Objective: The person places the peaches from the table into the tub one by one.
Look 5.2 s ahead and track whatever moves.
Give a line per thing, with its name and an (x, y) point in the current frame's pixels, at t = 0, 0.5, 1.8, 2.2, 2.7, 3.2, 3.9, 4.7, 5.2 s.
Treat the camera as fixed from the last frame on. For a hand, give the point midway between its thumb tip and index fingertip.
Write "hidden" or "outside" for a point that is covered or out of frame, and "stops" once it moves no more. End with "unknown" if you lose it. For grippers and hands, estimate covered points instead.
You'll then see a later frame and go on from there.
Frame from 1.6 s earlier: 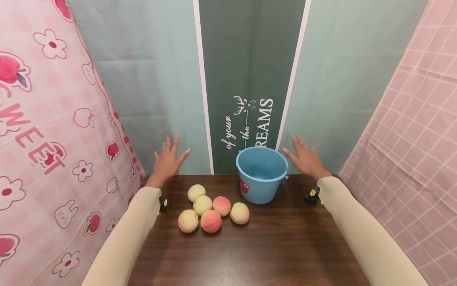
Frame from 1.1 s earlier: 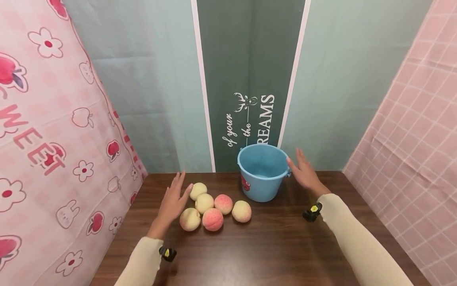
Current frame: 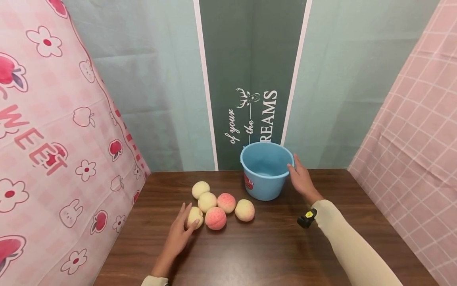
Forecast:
blue plastic bucket: (266, 171) (268, 173) (279, 189) (281, 195) (281, 200) stops
pale yellow peach with a pink side: (193, 218) (193, 218) (193, 218) (193, 218) (194, 217) (194, 217) (190, 210) (198, 201) (205, 197)
left hand: (198, 214) (199, 217) (199, 216) (198, 216) (199, 216) (198, 218) (193, 211) (201, 202) (208, 197)
right hand: (299, 159) (302, 161) (315, 179) (318, 186) (320, 191) stops

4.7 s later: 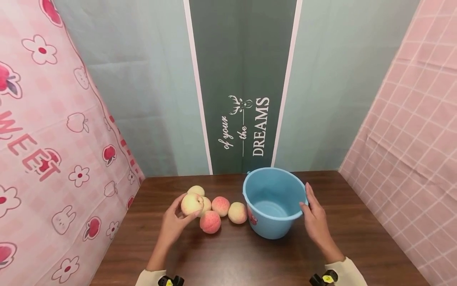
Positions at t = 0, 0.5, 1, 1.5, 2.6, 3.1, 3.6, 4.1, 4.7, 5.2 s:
pale yellow peach with a pink side: (192, 205) (198, 201) (211, 196) (222, 189) (236, 191) (242, 193) (247, 195) (250, 194) stops
left hand: (195, 205) (202, 200) (216, 196) (227, 190) (242, 190) (247, 191) (252, 191) (256, 190) (260, 189) (263, 190)

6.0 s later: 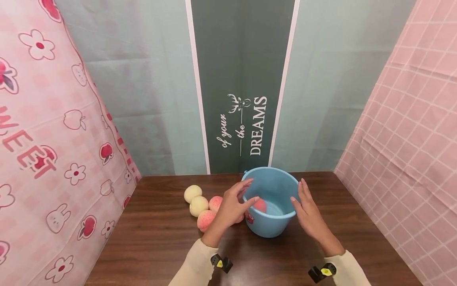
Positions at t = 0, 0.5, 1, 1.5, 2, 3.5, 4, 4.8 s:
left hand: (260, 191) (258, 189) (236, 188) (223, 197) (214, 207) (211, 223) stops

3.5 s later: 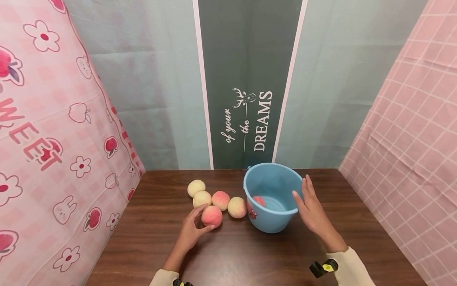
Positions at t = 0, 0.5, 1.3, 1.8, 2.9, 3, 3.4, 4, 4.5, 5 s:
pink-red peach with a yellow side: (211, 217) (210, 219) (210, 219) (210, 216) (214, 208) (215, 208) (217, 206) (220, 202) (224, 199) (227, 195)
left hand: (214, 218) (218, 219) (217, 219) (216, 217) (221, 208) (222, 208) (224, 206) (227, 202) (231, 198) (234, 195)

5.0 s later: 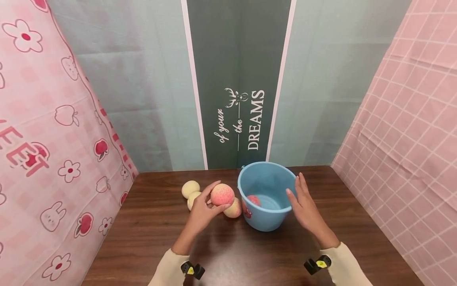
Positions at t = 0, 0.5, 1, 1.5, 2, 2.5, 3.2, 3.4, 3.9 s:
pink-red peach with a yellow side: (222, 195) (226, 193) (230, 191) (232, 187) (236, 184) (240, 183) (247, 183) (249, 184) (252, 185)
left hand: (228, 195) (232, 192) (237, 190) (239, 187) (242, 184) (246, 182) (252, 183) stops

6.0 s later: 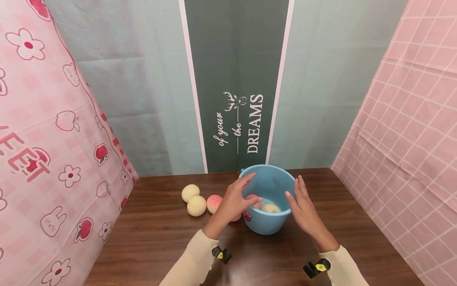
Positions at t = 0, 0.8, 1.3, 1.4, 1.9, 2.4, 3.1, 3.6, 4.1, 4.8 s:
left hand: (263, 188) (258, 187) (250, 188) (249, 188) (241, 190) (230, 191) (220, 195) (209, 197) (203, 198) (200, 199)

